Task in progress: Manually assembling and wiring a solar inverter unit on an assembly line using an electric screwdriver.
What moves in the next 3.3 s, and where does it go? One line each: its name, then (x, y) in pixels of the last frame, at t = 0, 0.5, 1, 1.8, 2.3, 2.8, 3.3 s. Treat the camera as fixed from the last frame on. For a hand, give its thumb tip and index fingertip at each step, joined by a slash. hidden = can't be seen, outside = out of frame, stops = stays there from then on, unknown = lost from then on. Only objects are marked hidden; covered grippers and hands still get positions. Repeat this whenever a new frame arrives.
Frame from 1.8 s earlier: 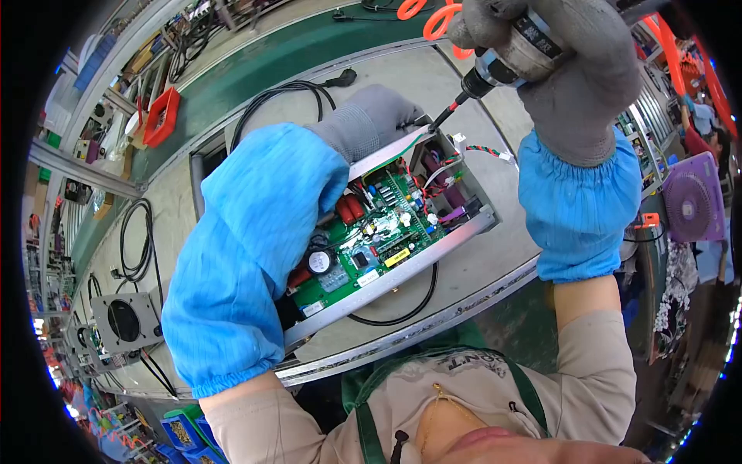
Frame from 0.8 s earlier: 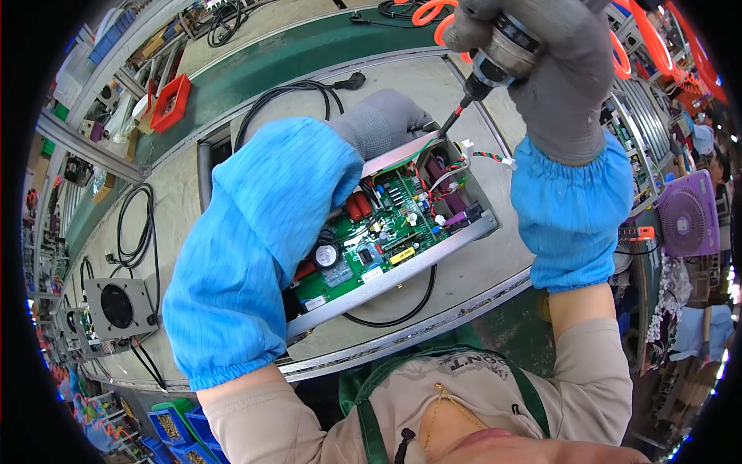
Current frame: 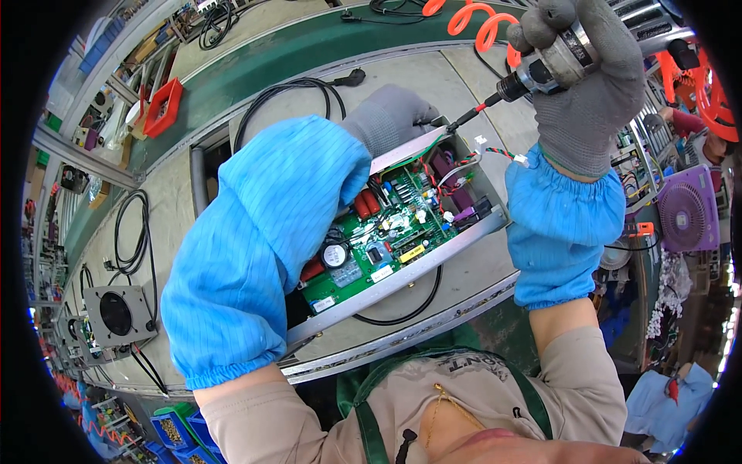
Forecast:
pneumatic screwdriver with orange coiled hose: (556, 64) (528, 41) (522, 44) (552, 64) (528, 49) (508, 43) (505, 34)
left hand: (432, 131)/(433, 123) (425, 132)/(427, 124) (443, 153)/(426, 139) (441, 159)/(436, 125) (445, 150)/(420, 131) (442, 148)/(422, 141) (443, 143)/(426, 130)
right hand: (605, 14)/(559, 7) outside outside (602, 11)/(549, 16) outside outside outside

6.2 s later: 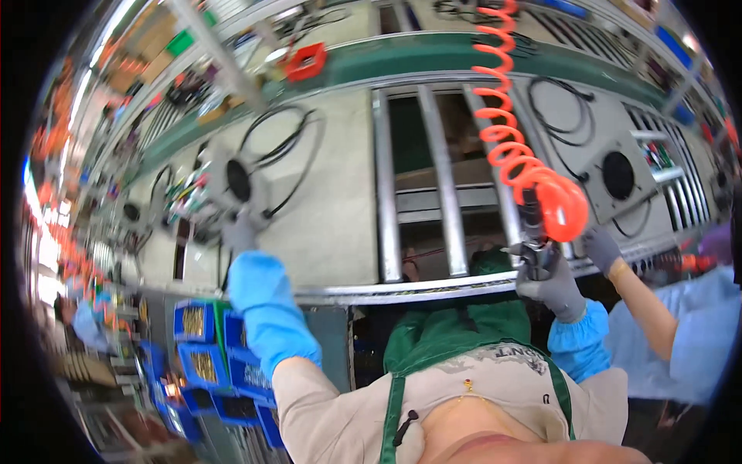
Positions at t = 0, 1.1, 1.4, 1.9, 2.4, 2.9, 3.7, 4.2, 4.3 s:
pneumatic screwdriver with orange coiled hose: (534, 244) (530, 177) (525, 171) (528, 181) (531, 197) stops
inverter unit with purple front panel: (216, 191) (389, 167) (396, 162) (434, 168) stops
black-sleeved wire harness with white connector: hidden (421, 237) (449, 266) stops
left hand: (240, 211)/(235, 216) (427, 233)/(415, 210) (328, 213)/(305, 200) (339, 237)/(308, 222) (328, 250)/(305, 240) (397, 238)/(395, 222) (403, 206)/(401, 204) (402, 209)/(405, 190) (402, 209)/(405, 190)
right hand: (516, 289)/(510, 253) (521, 197)/(536, 176) (513, 188)/(536, 161) (525, 186)/(537, 170) (499, 131)/(502, 121) (384, 174)/(390, 169) (394, 169)/(392, 163) (402, 179)/(402, 174) (403, 180)/(403, 175)

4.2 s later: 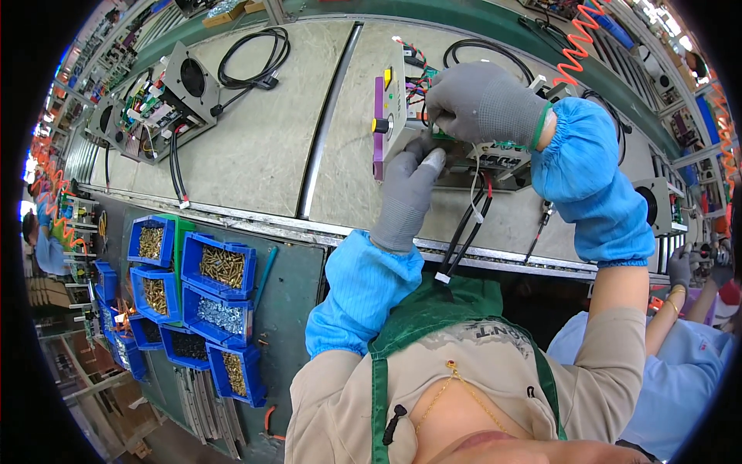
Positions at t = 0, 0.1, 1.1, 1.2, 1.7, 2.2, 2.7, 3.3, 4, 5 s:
black-sleeved wire harness with white connector: (466, 232) (466, 232) (477, 241) (501, 222) (509, 204) (519, 191) (499, 184) (493, 157) (483, 144) (489, 149)
yellow wire: (460, 89) (460, 89) (460, 89) (460, 89) (460, 89) (508, 107) (507, 98) (450, 136) hidden (468, 113)
left hand: (438, 154)/(442, 134) (438, 154)/(443, 135) (463, 205)/(462, 184) (470, 222)/(475, 188) (496, 214)/(507, 189) (470, 99)/(477, 94) (483, 111)/(475, 89) (455, 155)/(458, 145) (456, 160)/(457, 153) (464, 156)/(463, 151)
right hand: (449, 121)/(448, 117) (450, 122)/(449, 118) (481, 249)/(458, 231) (490, 230)/(480, 199) (488, 209)/(481, 163) (524, 211)/(497, 183) (512, 190)/(488, 181) (511, 152)/(499, 135) (483, 110)/(481, 102) (480, 109)/(480, 97)

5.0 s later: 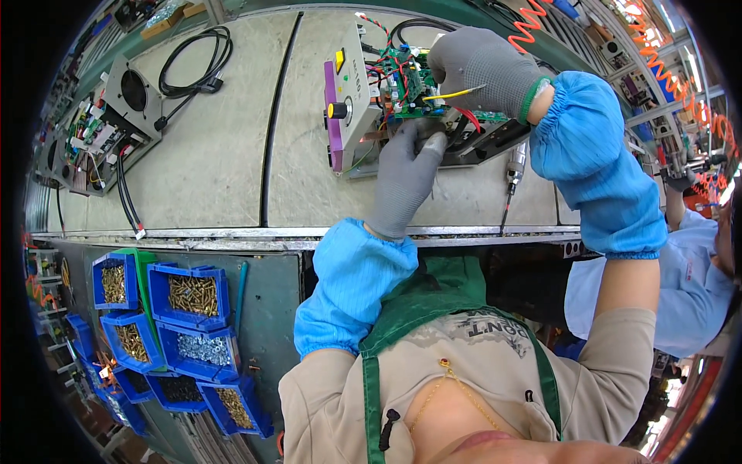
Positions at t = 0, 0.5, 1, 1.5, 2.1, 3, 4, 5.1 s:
pneumatic screwdriver with orange coiled hose: (516, 161) (516, 161) (516, 161) (516, 161) (516, 161) (516, 161) (515, 149) (410, 237)
black-sleeved wire harness with white connector: (461, 125) (450, 124) (449, 120) (449, 115) (455, 114) (454, 119) (435, 116) (435, 116)
left hand: (437, 135)/(433, 130) (430, 122)/(431, 132) (431, 118)/(432, 127) (438, 104)/(422, 99) (443, 107)/(417, 99) (437, 114)/(420, 101) (349, 180)/(342, 167) (339, 222)/(372, 240)
right hand: (450, 86)/(448, 74) (438, 79)/(437, 69) (436, 78)/(438, 68) (435, 79)/(439, 66) (449, 84)/(447, 77) (441, 93)/(433, 76) (514, 179)/(504, 165) (430, 260)/(411, 225)

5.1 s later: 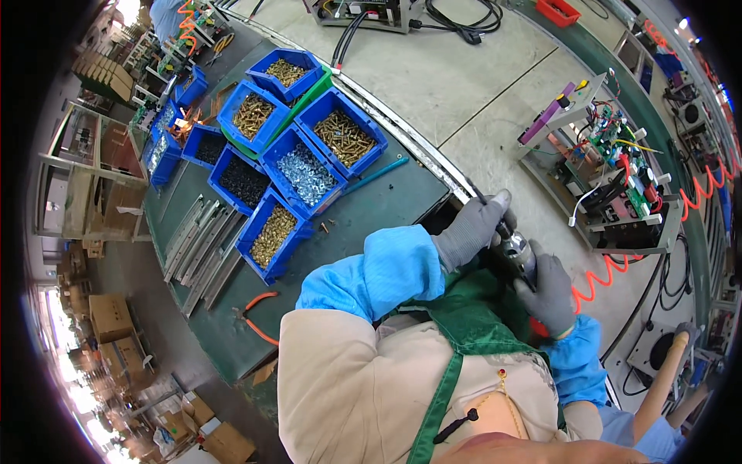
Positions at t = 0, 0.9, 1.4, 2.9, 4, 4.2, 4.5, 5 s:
pneumatic screwdriver with orange coiled hose: (522, 258) (524, 323) (539, 287) (527, 283) (533, 278) (529, 275) (512, 277) (501, 279)
brass screw: hidden hidden (367, 119) (510, 174) (518, 169) (513, 165) (490, 169) (470, 161)
long silver metal rail: hidden hidden hidden hidden hidden hidden (211, 257) (193, 224)
left hand: (506, 192)/(510, 227) (362, 145)/(358, 138) (372, 129)/(369, 118) (504, 167)/(509, 162) (397, 197)/(393, 190) (271, 209)/(268, 201) (242, 267)/(234, 258) (202, 237)/(192, 231)
right hand: (519, 287)/(531, 250) (530, 323)/(511, 302) (530, 322)/(538, 260) (518, 310)/(533, 253) (530, 303)/(541, 250) (525, 300)/(536, 246) (511, 299)/(523, 245) (498, 305)/(514, 241)

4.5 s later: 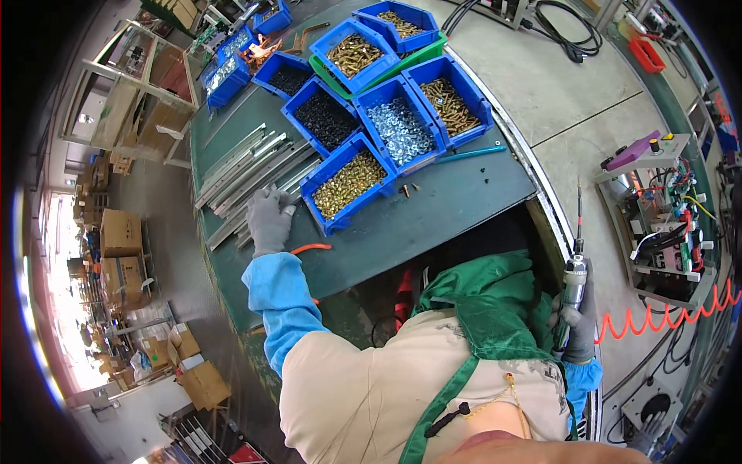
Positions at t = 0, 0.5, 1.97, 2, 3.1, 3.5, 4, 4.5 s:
pneumatic screwdriver with orange coiled hose: (573, 290) (566, 288) (597, 334) (600, 343) (596, 381) (597, 365) (619, 349) (637, 361)
brass screw: (579, 182) (565, 169) hidden hidden hidden (673, 293) (688, 282) (698, 295)
long silver metal rail: (257, 191) (256, 147) (583, 91) (610, 114) (660, 208) stops
left hand: (289, 210)/(283, 199) (259, 166)/(250, 157) (584, 99)/(602, 81) (611, 124)/(631, 110) (685, 239)/(693, 249) stops
right hand: (570, 310)/(583, 263) (559, 312)/(579, 257) (570, 360)/(616, 314) (571, 366)/(619, 323) (571, 393)/(615, 366) (574, 381)/(615, 351) (607, 363)/(633, 335) (642, 378)/(647, 343)

